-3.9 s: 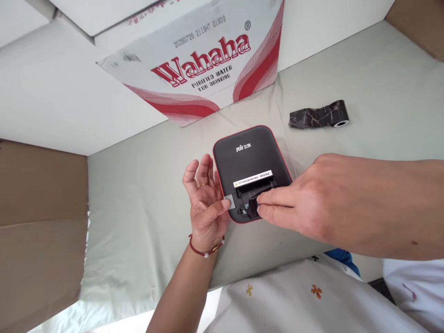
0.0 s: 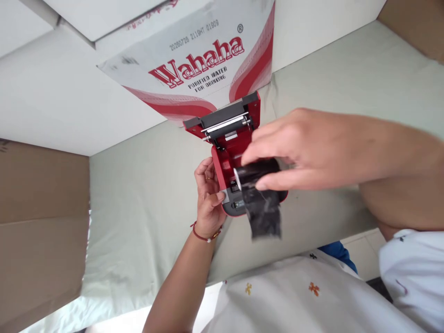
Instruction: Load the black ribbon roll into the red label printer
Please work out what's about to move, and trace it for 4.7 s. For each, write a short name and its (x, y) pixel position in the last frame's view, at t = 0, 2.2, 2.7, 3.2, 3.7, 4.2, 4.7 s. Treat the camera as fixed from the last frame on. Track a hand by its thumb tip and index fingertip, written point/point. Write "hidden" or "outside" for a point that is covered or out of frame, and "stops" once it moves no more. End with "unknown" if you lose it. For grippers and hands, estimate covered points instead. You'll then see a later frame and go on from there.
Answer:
black ribbon roll: (259, 180) (249, 192) (244, 191) (246, 196) stops
left hand: (224, 196)/(210, 161) (252, 210)/(269, 200) (258, 212)/(269, 208) (221, 198)/(233, 179) (209, 192)/(228, 180) (218, 201)/(200, 164) (224, 199)/(198, 153)

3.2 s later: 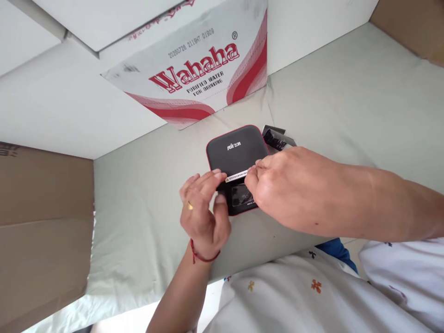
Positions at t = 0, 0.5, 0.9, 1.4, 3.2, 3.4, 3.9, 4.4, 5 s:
black ribbon roll: (277, 139) (277, 139) (277, 139) (277, 139) (277, 139) (277, 139) (273, 139) (271, 184) (236, 155)
black ribbon roll: (241, 195) (241, 195) (241, 195) (243, 194) (298, 118) (291, 124) (291, 119) (290, 112) (290, 112)
left hand: (219, 197)/(229, 178) (208, 192)/(225, 180) (216, 200)/(198, 165) (221, 198)/(197, 154) (218, 197)/(209, 157) stops
right hand: (274, 191)/(278, 197) (283, 190)/(277, 194) (273, 180)/(271, 193) (264, 180)/(263, 185) (298, 109)/(304, 108) (286, 124)/(279, 128) (280, 133)/(269, 129) (252, 183)/(239, 179) (238, 150)/(232, 145)

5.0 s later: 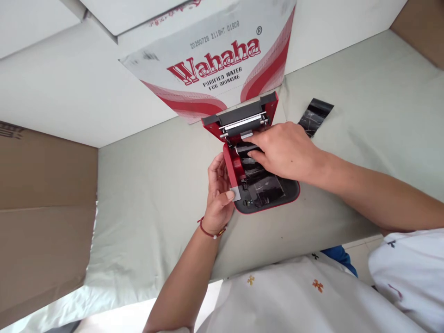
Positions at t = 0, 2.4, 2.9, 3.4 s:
left hand: (232, 195)/(223, 154) (233, 202)/(225, 195) (238, 194)/(208, 163) (232, 195)/(222, 162)

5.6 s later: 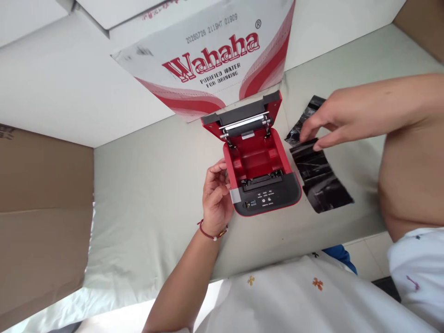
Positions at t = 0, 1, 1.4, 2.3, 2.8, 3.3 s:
black ribbon roll: (311, 159) (318, 197) stops
black ribbon roll: (305, 120) (323, 128) (283, 181) (252, 155) (254, 161) (255, 163)
left hand: (230, 186)/(224, 168) (232, 185)/(225, 171) (232, 182)/(224, 171) (236, 203)/(232, 184) (254, 212)/(264, 198) (274, 225)/(279, 197)
right hand: (319, 143)/(301, 144) (316, 121)/(325, 117) (285, 172)/(272, 170) (262, 147)/(251, 141) (274, 154)/(273, 165) (273, 106)/(270, 122)

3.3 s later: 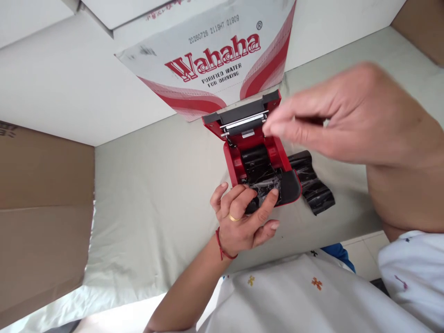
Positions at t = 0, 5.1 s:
black ribbon roll: (310, 180) (261, 163)
black ribbon roll: (255, 161) (323, 112)
left hand: (274, 222)/(279, 195) (226, 184)/(225, 157)
right hand: (274, 106)/(270, 121) (260, 164)/(253, 161)

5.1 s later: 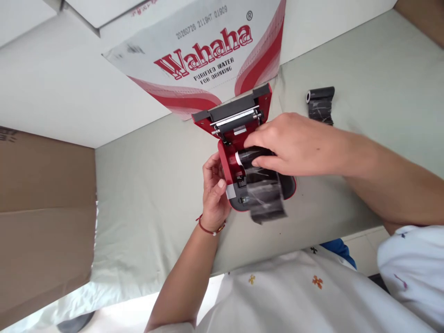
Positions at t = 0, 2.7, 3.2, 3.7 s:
left hand: (220, 183)/(219, 155) (228, 196)/(211, 179) (230, 195)/(203, 155) (228, 191)/(215, 159)

